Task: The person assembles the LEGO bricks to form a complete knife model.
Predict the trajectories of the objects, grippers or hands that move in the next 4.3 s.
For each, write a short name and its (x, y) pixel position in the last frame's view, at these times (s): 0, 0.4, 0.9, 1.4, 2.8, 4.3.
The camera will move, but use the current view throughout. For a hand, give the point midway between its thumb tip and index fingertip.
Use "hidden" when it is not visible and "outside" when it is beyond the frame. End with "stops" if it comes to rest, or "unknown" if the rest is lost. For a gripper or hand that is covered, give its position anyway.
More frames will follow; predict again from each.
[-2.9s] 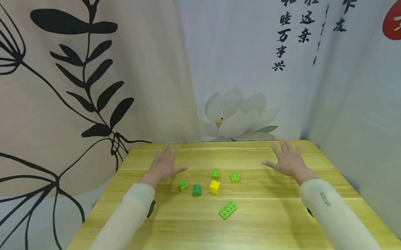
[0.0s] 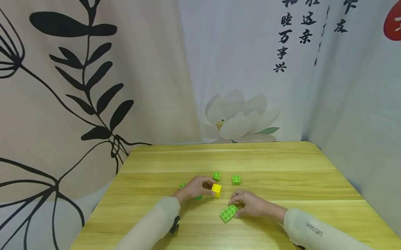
long lime green plate: (229, 212) (228, 207) (227, 187) (223, 183) (218, 186) (218, 186)
right hand: (227, 210) (227, 206) (226, 188) (222, 184) (216, 188) (218, 187)

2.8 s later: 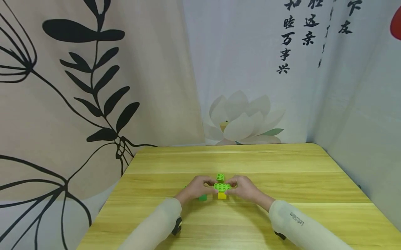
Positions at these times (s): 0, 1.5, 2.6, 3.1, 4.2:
left hand: (215, 187) (215, 189) (216, 188) (209, 177) (180, 187)

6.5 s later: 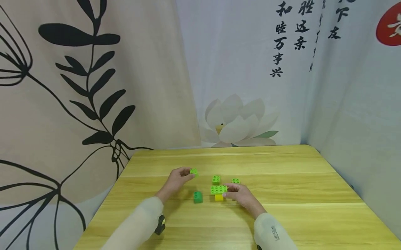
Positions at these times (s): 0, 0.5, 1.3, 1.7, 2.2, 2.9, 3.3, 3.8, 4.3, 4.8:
small lime green brick: (194, 172) (202, 173) (213, 180) (216, 183) (218, 185) stops
left hand: (190, 172) (198, 174) (209, 180) (212, 183) (215, 186) stops

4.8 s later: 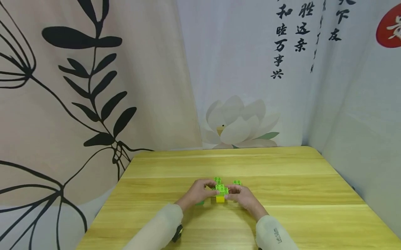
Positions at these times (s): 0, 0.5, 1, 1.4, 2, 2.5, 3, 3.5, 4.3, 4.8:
small lime green brick: (218, 181) (218, 181) (218, 181) (218, 181) (218, 181) (218, 181) (218, 181) (218, 180) (216, 179) (211, 176)
left hand: (215, 188) (216, 188) (207, 177) (202, 177) (207, 177) (209, 177) (212, 178) (213, 180) (211, 179) (207, 176)

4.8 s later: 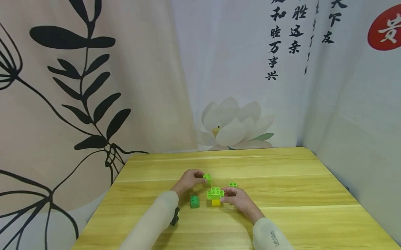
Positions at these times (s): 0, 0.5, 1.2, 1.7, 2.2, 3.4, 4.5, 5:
small lime green brick: (207, 178) (201, 174) (202, 173) (206, 175) (209, 179) (214, 187) stops
left hand: (203, 178) (197, 174) (198, 172) (201, 175) (205, 179) (210, 188) stops

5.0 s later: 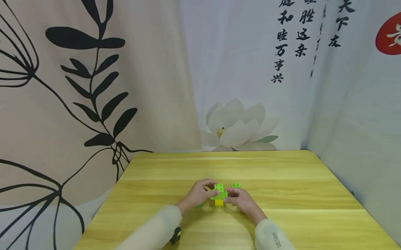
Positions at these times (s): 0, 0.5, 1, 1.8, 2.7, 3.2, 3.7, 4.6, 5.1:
left hand: (216, 189) (216, 188) (215, 190) (216, 189) (213, 191) (209, 194) stops
right hand: (219, 195) (220, 195) (220, 195) (220, 195) (220, 194) (220, 195) (225, 189) (235, 184) (234, 187)

